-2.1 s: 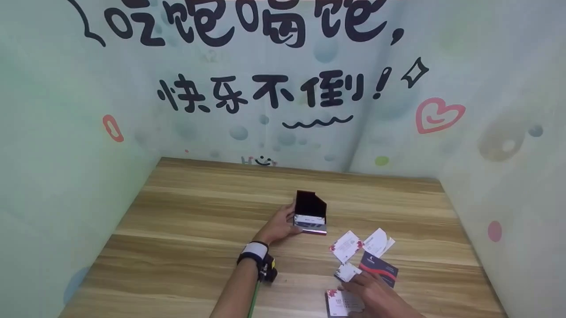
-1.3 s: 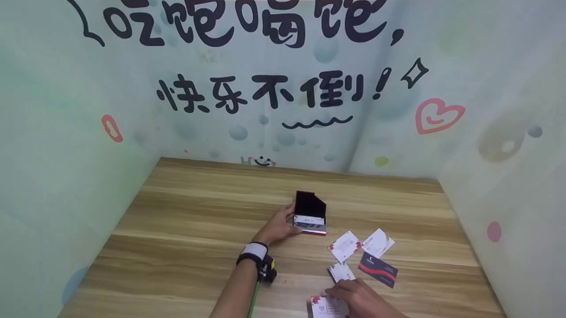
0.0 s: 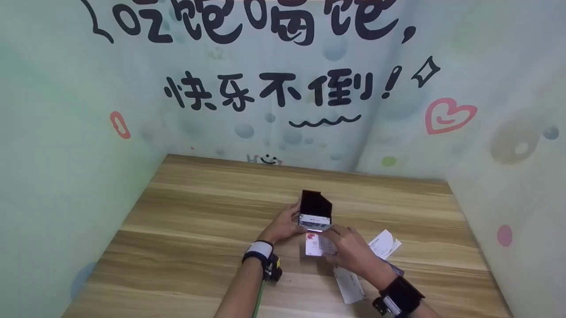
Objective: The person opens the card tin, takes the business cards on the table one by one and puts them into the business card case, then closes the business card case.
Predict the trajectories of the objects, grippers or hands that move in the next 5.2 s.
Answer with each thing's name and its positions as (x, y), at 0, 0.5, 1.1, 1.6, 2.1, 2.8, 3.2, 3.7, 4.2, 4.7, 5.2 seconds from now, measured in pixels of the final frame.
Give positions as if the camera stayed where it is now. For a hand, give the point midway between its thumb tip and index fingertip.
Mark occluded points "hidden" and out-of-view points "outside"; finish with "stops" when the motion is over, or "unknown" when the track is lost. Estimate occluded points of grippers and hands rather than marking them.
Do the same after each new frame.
white business card with red flowers: (320, 245) (319, 230) (317, 215) (315, 208) (312, 210) (310, 212) (311, 214) (310, 218) (310, 219) (312, 220) (315, 220)
right hand: (321, 239) (322, 227) (323, 210) (319, 202) (316, 204) (314, 207) (317, 212) (314, 217) (318, 218) (322, 214) (332, 228)

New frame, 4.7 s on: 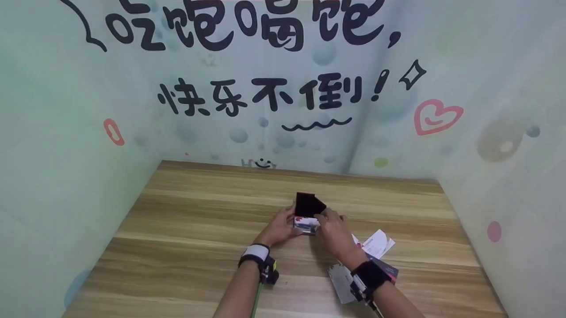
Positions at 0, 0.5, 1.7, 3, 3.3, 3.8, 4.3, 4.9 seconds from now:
white business card with dark specks: (342, 284) (342, 284) (343, 280) (350, 278) (349, 282) (343, 267) (334, 252) (325, 239)
right hand: (317, 215) (326, 230) (341, 275) (355, 275) (354, 281) (350, 260) (343, 245) (332, 232)

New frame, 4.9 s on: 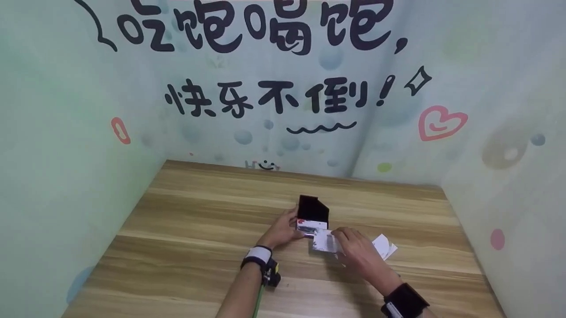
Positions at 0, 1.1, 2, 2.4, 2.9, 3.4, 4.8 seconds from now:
white business card with dark specks: (327, 242) (313, 219) (309, 215) (308, 216) (309, 218) (307, 222) (310, 225)
right hand: (335, 236) (322, 213) (317, 209) (316, 210) (318, 214) (314, 220) (314, 226)

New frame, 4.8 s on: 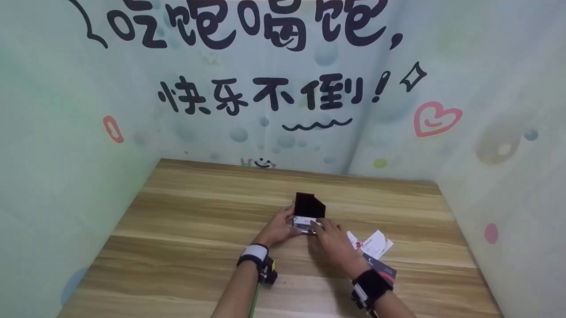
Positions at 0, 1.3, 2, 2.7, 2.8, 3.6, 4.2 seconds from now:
right hand: (311, 223) (344, 247) (359, 258) (372, 262) stops

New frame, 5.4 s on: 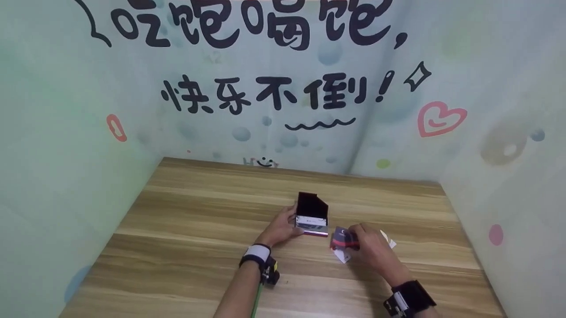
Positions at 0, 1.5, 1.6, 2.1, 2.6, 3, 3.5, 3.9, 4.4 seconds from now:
dark business card with red stripe: (347, 239) (312, 215) (310, 215) (307, 213) (305, 214) (304, 217) (305, 221) (306, 222) (311, 222)
right hand: (347, 234) (316, 211) (314, 210) (311, 208) (309, 208) (304, 211) (307, 220) (309, 222) (316, 231)

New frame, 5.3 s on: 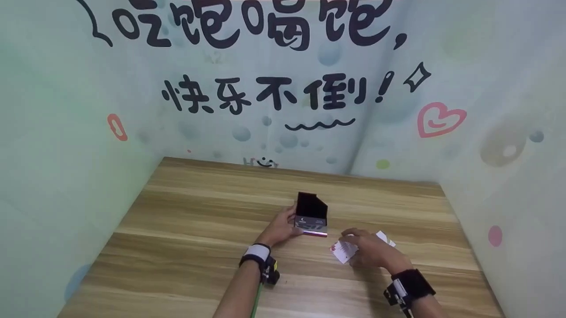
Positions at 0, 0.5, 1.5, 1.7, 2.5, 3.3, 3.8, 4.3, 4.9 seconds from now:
white business card with red flowers: (345, 250) (348, 254) (346, 253) (346, 252) (334, 231) (319, 217) (310, 213) (306, 214) (302, 214)
right hand: (346, 245) (346, 248) (346, 247) (347, 248) (336, 227) (322, 213) (316, 211) (313, 210) (309, 210)

